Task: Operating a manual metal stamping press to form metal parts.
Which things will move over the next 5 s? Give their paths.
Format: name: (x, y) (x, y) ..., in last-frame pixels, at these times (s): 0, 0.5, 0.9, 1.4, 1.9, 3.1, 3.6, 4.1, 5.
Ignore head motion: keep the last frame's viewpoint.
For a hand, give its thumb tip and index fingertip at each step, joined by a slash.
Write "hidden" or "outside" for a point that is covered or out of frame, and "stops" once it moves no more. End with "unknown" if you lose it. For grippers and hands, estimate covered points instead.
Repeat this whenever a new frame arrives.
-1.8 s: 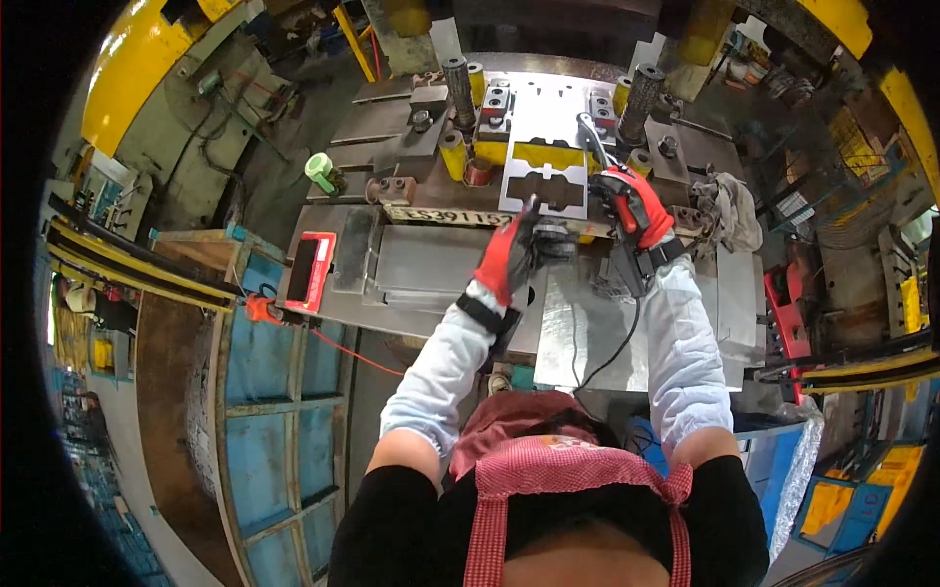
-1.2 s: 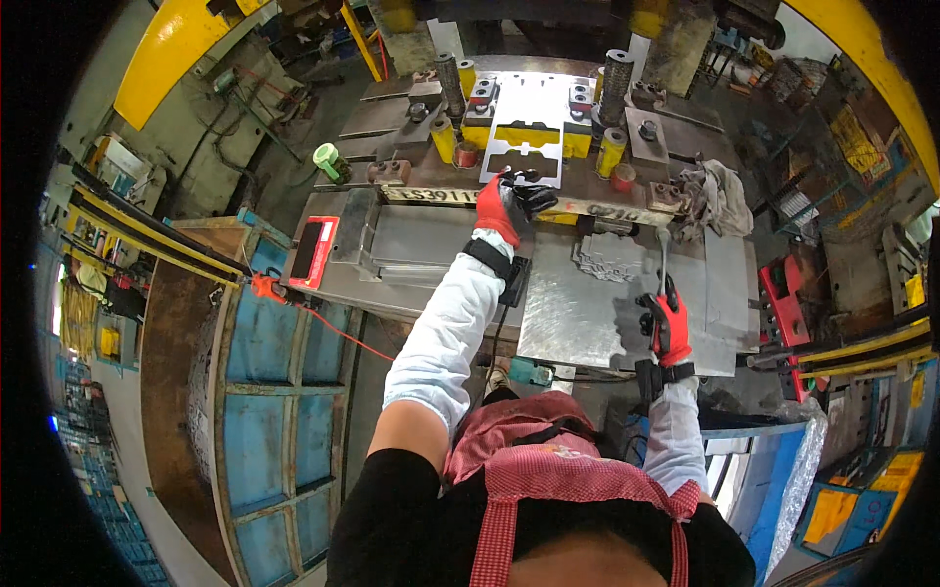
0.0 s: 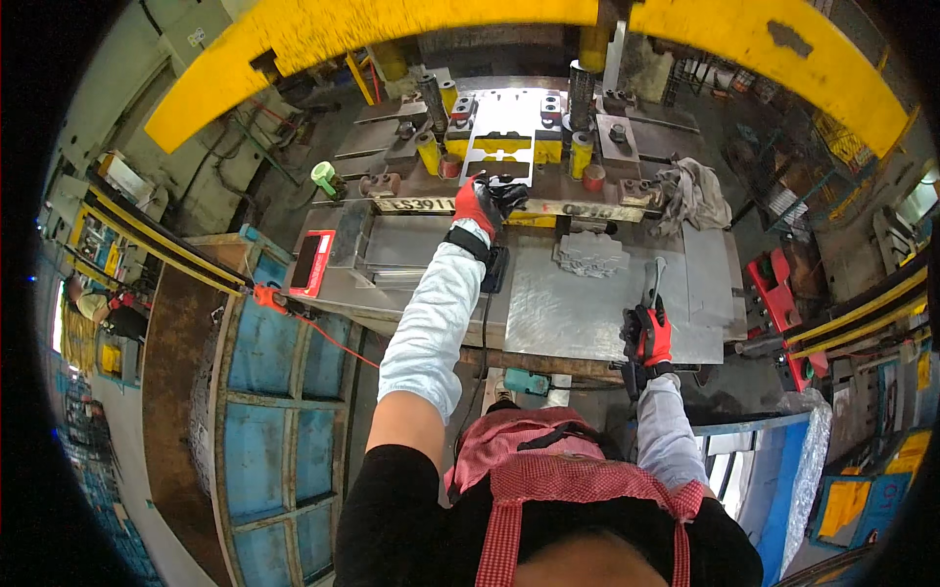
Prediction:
metal pickup wand: (654, 289) (657, 288) (655, 287) (593, 172) (577, 168) (661, 258) (644, 247) (627, 242) (498, 265)
metal sheet with cutouts: (502, 136) (500, 167) (500, 137) (501, 138) (487, 188) hidden hidden hidden hidden
flat stamped metal part: hidden hidden hidden hidden (537, 133) (594, 250) hidden hidden hidden
left hand: (482, 174)/(507, 174) (484, 175)/(511, 176) (475, 172)/(499, 176) (479, 181)/(500, 179) (460, 256)/(464, 244) (427, 275)/(442, 260) (571, 232)/(581, 245) (526, 279)/(533, 279) (409, 273)/(425, 286)
right hand: (642, 309)/(649, 294) (642, 308)/(645, 299) (642, 308)/(643, 301) (592, 211)/(598, 188) (584, 204)/(581, 189) (643, 282)/(658, 270) (614, 267)/(618, 253) (606, 272)/(619, 252) (526, 299)/(518, 290)

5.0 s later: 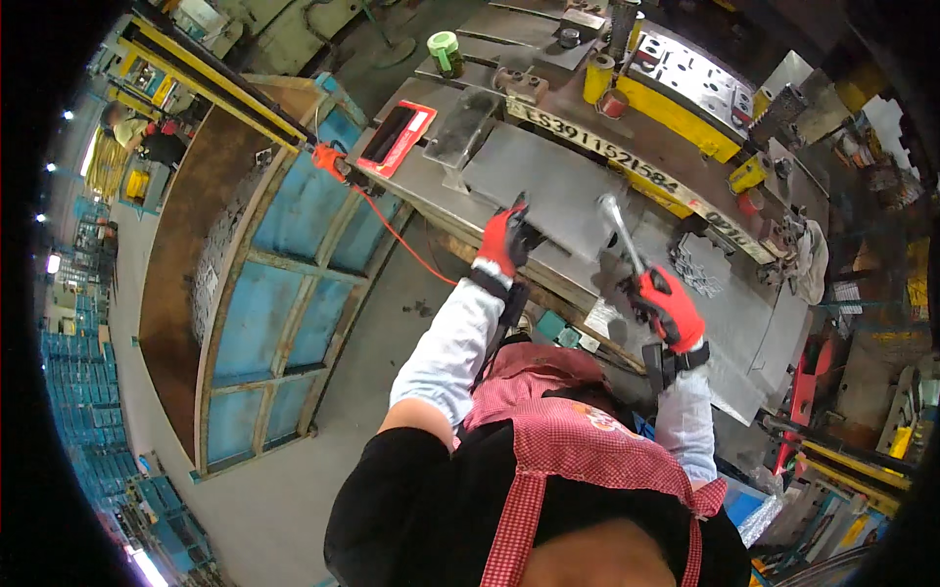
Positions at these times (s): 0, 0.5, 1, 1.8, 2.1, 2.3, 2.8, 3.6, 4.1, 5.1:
metal pickup wand: (627, 241) (688, 280) (709, 225) (717, 196) (748, 296) (742, 330) (742, 335) (744, 337) (743, 334) (744, 141)
rectangular metal sheet: (540, 191) (667, 158) (712, 120) (719, 120) (705, 122) (707, 122) (709, 124) (712, 145) (720, 128) (710, 116)
left hand: (518, 199)/(530, 219) (614, 146)/(625, 143) (661, 114)/(659, 116) (656, 137)/(677, 159) (654, 132)/(670, 143) (650, 129)/(665, 137) (645, 125)/(660, 130) (648, 127)/(670, 136) (645, 126)/(659, 131) (644, 137)/(667, 160)
right hand: (641, 293)/(634, 277) (678, 355)/(683, 307) (692, 279)/(689, 253) (708, 252)/(702, 242) (726, 326)/(734, 306) (719, 345)/(722, 337) (720, 348)/(719, 348) (722, 346)/(719, 349) (719, 346)/(720, 349) (730, 173)/(727, 156)

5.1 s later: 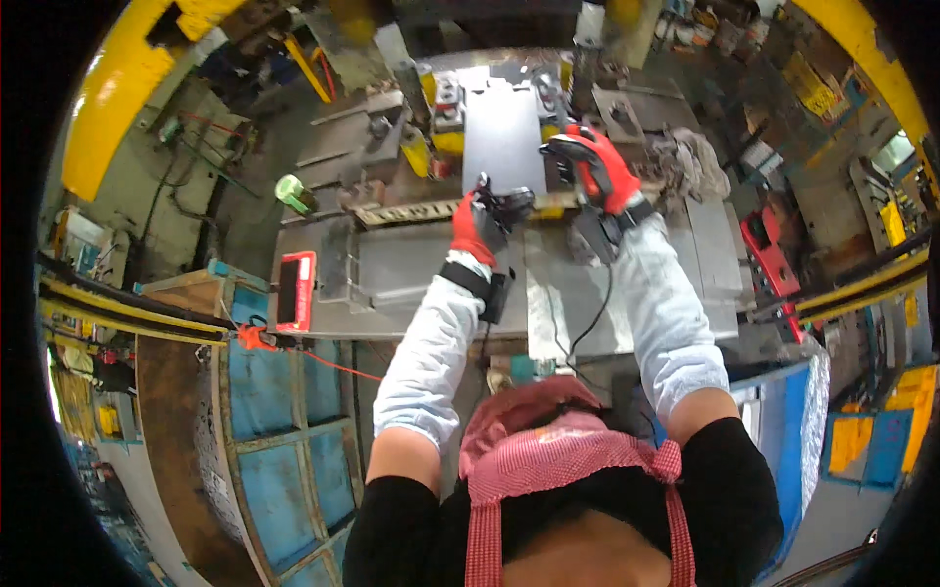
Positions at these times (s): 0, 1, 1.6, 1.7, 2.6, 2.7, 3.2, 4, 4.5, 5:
metal pickup wand: (566, 120) (677, 285) (676, 281) (677, 280) (676, 282) (677, 281) (675, 279) (539, 90) (536, 98) (636, 226)
rectangular metal sheet: (502, 138) (535, 135) (535, 135) (535, 135) (535, 135) (535, 135) (535, 135) (513, 100) (501, 103) (502, 112)
flat stamped metal part: hidden hidden hidden hidden hidden hidden hidden hidden (502, 73) (596, 184)
left hand: (482, 176)/(513, 181) (476, 177)/(498, 176) (450, 338)/(446, 312) (453, 340)/(449, 314) (458, 338)/(452, 313) (456, 336)/(451, 312) (452, 331)/(448, 312) (522, 168)/(534, 167) (505, 142)/(531, 147) (495, 148)/(504, 148)
right hand: (569, 157)/(559, 144) (669, 309)/(662, 298) (667, 305)/(663, 293) (668, 308)/(664, 296) (665, 306)/(663, 303) (662, 307)/(661, 295) (663, 306)/(663, 302) (552, 120)/(545, 119) (551, 136)/(541, 124) (639, 272)/(635, 242)

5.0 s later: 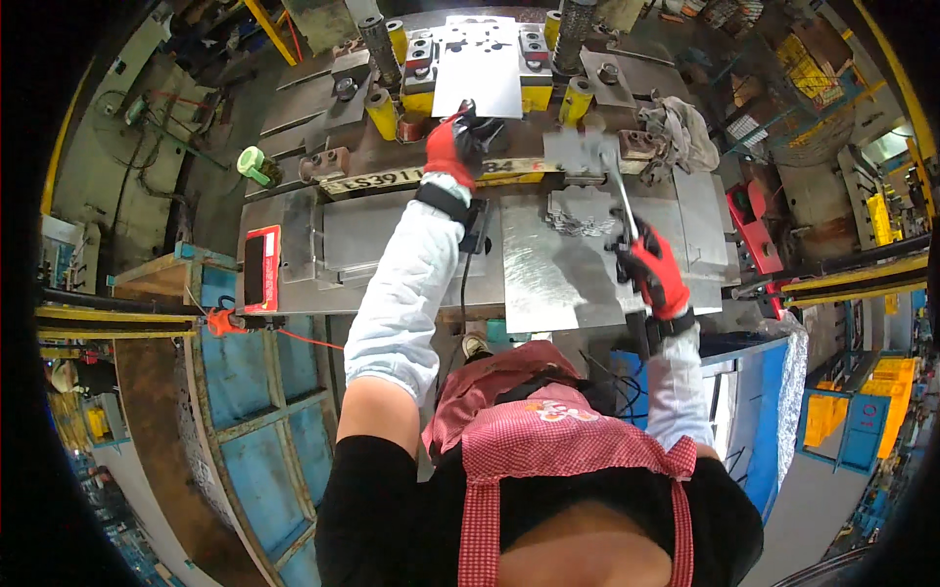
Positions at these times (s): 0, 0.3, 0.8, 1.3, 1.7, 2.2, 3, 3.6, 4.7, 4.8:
metal pickup wand: (623, 198) (624, 234) (529, 253) (526, 80) (560, 89) (663, 253) (660, 250) (660, 251) (657, 204) (618, 141)
rectangular metal sheet: (479, 70) (457, 98) (502, 252) (489, 75) (480, 82) (493, 87) (491, 85) (479, 124) (499, 84) (492, 84)
flat stamped metal part: (580, 151) (582, 208) stops
left hand: (469, 109)/(479, 111) (400, 130)/(394, 113) (464, 158)/(477, 135) (452, 162)/(489, 169) (459, 139)/(493, 135) (453, 133)/(483, 130) (448, 128)/(471, 128) (449, 130)/(474, 122) (457, 130)/(484, 133) (455, 137)/(486, 137)
right hand: (625, 247)/(620, 215) (626, 271)/(622, 251) (570, 314)/(557, 252) (557, 113)/(541, 103) (568, 131)/(560, 112) (652, 271)/(645, 273) (648, 270)/(645, 265) (651, 271)/(648, 264) (639, 236)/(637, 219) (607, 184)/(605, 174)

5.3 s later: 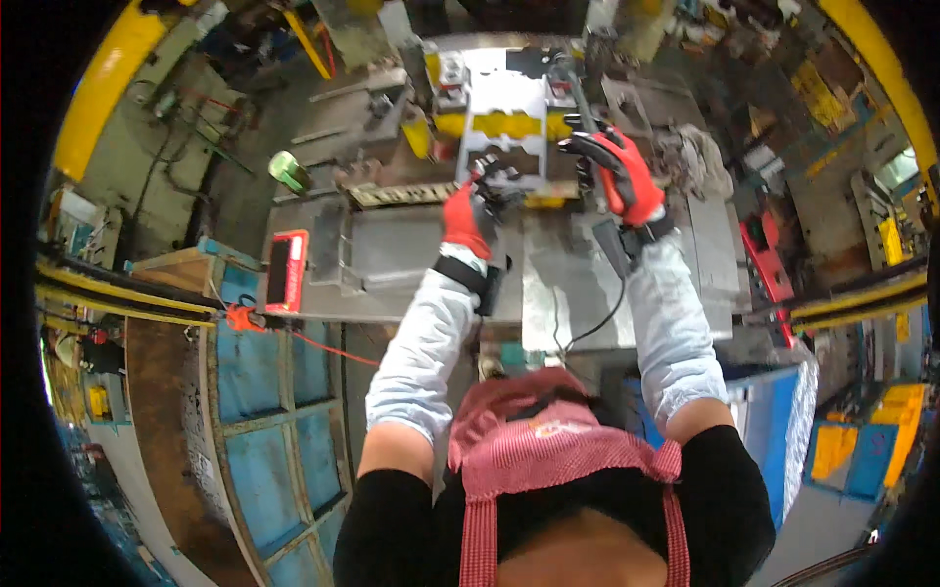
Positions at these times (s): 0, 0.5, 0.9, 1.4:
metal pickup wand: (580, 103) (616, 258) (658, 232) (576, 255)
rectangular metal sheet: (504, 129) (465, 224) (315, 428) (181, 466)
flat stamped metal part: (535, 63) (589, 233) stops
left hand: (460, 181)/(480, 175) (421, 295)/(426, 288) (300, 483)/(300, 474) (354, 365)/(365, 352)
right hand: (575, 166)/(566, 144) (634, 278)/(624, 267) (663, 272)/(650, 262) (595, 306)/(585, 274)

